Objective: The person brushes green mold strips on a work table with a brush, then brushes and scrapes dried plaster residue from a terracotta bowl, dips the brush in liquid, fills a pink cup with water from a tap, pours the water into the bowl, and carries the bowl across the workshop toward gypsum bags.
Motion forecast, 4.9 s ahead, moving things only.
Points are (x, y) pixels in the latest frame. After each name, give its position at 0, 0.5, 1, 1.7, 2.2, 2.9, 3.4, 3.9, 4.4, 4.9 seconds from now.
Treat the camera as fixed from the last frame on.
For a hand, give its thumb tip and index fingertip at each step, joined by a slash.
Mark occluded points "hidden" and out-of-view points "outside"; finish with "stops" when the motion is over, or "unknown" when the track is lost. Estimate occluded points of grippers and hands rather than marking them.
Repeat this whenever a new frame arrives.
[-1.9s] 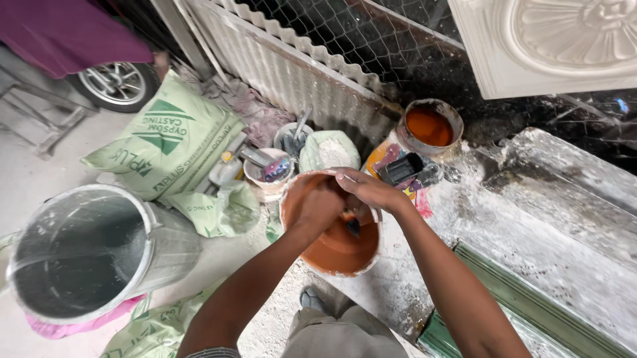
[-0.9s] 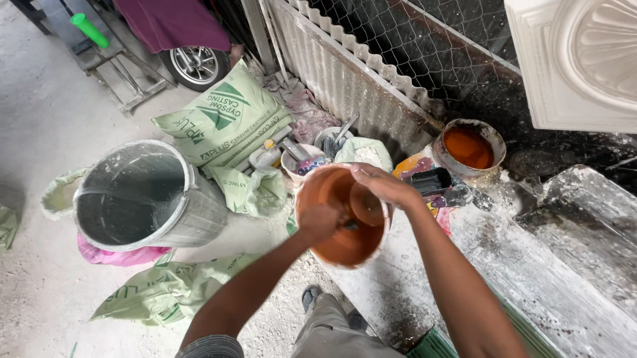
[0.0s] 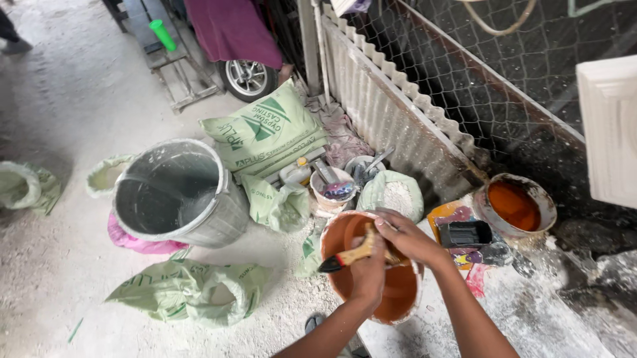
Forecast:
wooden-handled paintbrush: (358, 254) (391, 238) (390, 254) (399, 271) (383, 272) (403, 271) (388, 257) (355, 232) (350, 229) (382, 261)
left hand: (379, 240)/(377, 242) (394, 242)/(381, 242) (382, 250)/(379, 253) (412, 290)/(400, 290) (395, 293)/(387, 288) (394, 259)/(392, 257) (373, 255)/(372, 260) (357, 246)/(353, 236) (371, 233)/(369, 223) (398, 267)/(398, 268)
right hand: (380, 223)/(375, 213) (388, 214)/(384, 206) (391, 213)/(386, 207) (397, 205)/(393, 208) (396, 213)/(388, 212) (385, 232)/(383, 222) (387, 228)/(381, 219) (392, 217)/(387, 214) (397, 220)/(393, 216) (409, 232)/(398, 225)

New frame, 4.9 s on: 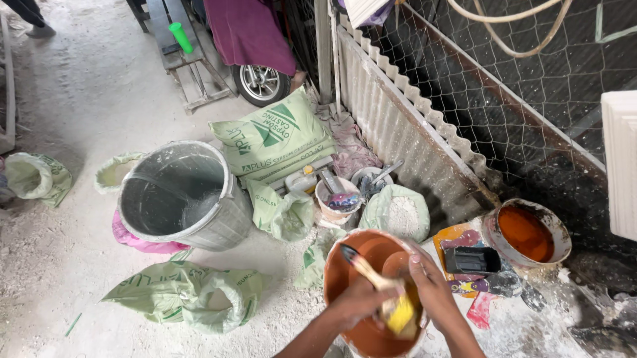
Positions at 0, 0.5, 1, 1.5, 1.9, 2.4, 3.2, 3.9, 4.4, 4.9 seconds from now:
terracotta bowl: (376, 294) (413, 310) (416, 338) (427, 357) (414, 346) (376, 327) outside hidden hidden hidden
wooden-handled paintbrush: (383, 286) (372, 209) (491, 222) (539, 238) (552, 236) (552, 236) (552, 236) hidden hidden hidden
left hand: (400, 291)/(400, 291) (376, 217)/(377, 210) (473, 229)/(467, 226) (523, 238)/(517, 238) (511, 230)/(503, 234) (301, 302)/(318, 294) outside unknown
right hand: (414, 254)/(403, 246) (467, 337)/(469, 299) outside/(479, 344) outside outside (431, 345)/(426, 329) outside unknown

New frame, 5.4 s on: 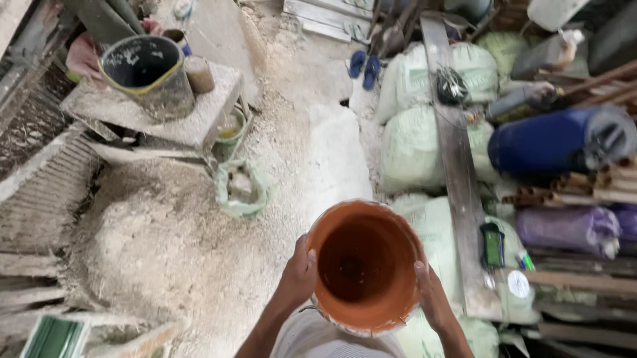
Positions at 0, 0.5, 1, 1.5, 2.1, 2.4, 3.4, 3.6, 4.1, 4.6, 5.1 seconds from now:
terracotta bowl: (364, 266) (396, 62) outside outside outside outside (280, 60) stops
pink plastic cup with handle: hidden hidden hidden hidden hidden outside outside outside outside outside (250, 19)
left hand: (313, 249)/(310, 230) (359, 77)/(357, 84) outside outside outside outside (291, 67)/(298, 74) (285, 68)/(291, 77) outside outside (261, 15)/(263, 23)
right hand: (420, 259)/(416, 241) (446, 118)/(433, 123) outside/(409, 2) outside outside outside outside outside/(259, 5) outside outside outside

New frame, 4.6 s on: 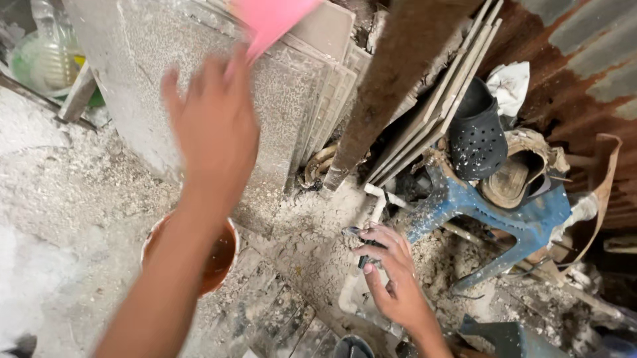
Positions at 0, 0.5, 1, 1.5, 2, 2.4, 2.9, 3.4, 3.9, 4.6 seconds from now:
pink plastic cup with handle: (274, 18) (320, 238) (335, 224) (327, 223) (330, 216) (328, 222) (336, 226) (327, 222) stops
black tap handle: (364, 239) (358, 220) (358, 224) stops
left hand: (234, 86)/(236, 51) (304, 267)/(295, 267) (316, 254)/(306, 261) (304, 249)/(300, 263) (307, 245)/(303, 253) (306, 251)/(303, 262) (314, 253)/(314, 259) (306, 249)/(307, 262) stops
right hand: (367, 266)/(359, 254) (351, 222)/(350, 209) (363, 224)/(357, 210) (371, 223)/(361, 202) (377, 229)/(362, 213) (375, 231)/(360, 216) (377, 234)/(362, 218) stops

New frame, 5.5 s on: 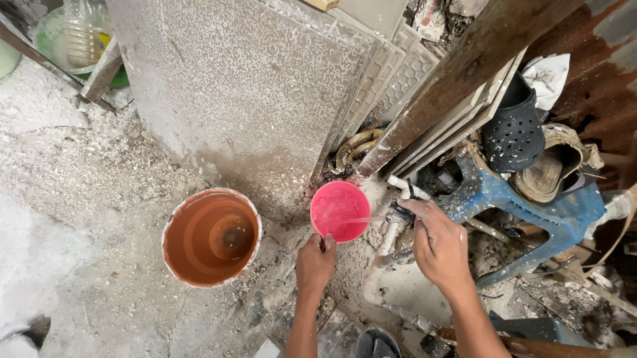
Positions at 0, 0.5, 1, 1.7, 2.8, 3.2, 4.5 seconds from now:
pink plastic cup with handle: (340, 211) (342, 206) (340, 209) (339, 207) (339, 209) (342, 215) (356, 215)
left hand: (330, 236)/(326, 247) (333, 232)/(330, 244) (329, 234)/(328, 246) (329, 232)/(329, 246) (331, 233)/(332, 247) (331, 239)/(330, 253) (342, 239)/(339, 253)

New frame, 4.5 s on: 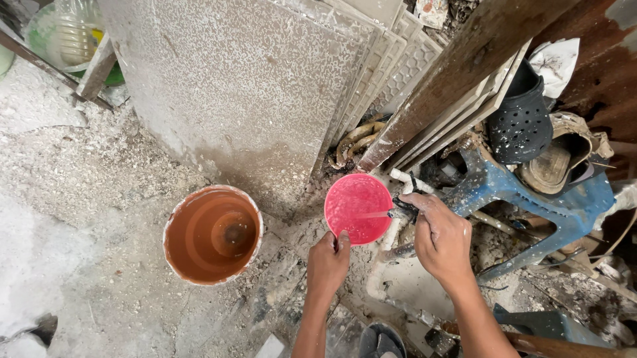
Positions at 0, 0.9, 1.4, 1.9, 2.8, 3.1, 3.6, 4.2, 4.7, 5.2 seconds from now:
pink plastic cup with handle: (358, 209) (366, 208) (376, 209) (380, 209) (312, 220) (259, 231) (211, 261) (198, 271) (189, 275) (180, 280)
black tap handle: (404, 204) (410, 195) (410, 187) (404, 195) hidden hidden hidden hidden hidden hidden
left hand: (345, 233)/(342, 247) (352, 234)/(347, 247) (359, 237)/(357, 246) (363, 239)/(360, 251) (299, 255)/(300, 255) (255, 266)/(261, 276) (215, 291)/(224, 309) (205, 298)/(217, 314) (197, 301)/(208, 315) (189, 304)/(197, 319)
right hand: (425, 215)/(406, 197) (430, 204)/(419, 187) (423, 190)/(408, 181) (420, 190)/(406, 190) (431, 172)/(419, 175) (345, 215)/(330, 220) (273, 234)/(277, 229) (267, 230)/(273, 231) (265, 232)/(272, 234) (265, 233)/(271, 236)

